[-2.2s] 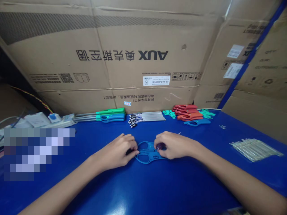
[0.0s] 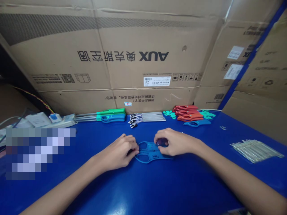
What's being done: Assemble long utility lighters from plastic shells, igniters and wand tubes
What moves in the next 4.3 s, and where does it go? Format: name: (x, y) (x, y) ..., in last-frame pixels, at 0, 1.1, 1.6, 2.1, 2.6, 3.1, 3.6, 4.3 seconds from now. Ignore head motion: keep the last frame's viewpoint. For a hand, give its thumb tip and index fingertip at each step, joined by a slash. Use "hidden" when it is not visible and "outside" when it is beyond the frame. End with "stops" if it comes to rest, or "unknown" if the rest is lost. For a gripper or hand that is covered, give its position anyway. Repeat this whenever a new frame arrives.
small screwdriver with purple-red handle: (164, 142) (169, 127) stops
green plastic igniter piece with white wire: hidden hidden (211, 114) (208, 107) (148, 140) (147, 150) (148, 149) (151, 155)
left hand: (138, 151)/(137, 155) (139, 151)/(139, 155) (140, 150)/(140, 154) (139, 148)/(139, 152) (141, 146)/(143, 141) (141, 148)/(144, 149) (141, 150)/(145, 150) (142, 163)/(142, 155)
right hand: (161, 148)/(156, 146) (186, 111)/(180, 111) (205, 118)/(206, 116) (209, 105)/(208, 105) (150, 139)/(148, 133) (149, 149)/(151, 146) (155, 151)/(152, 153) (158, 155)/(157, 158)

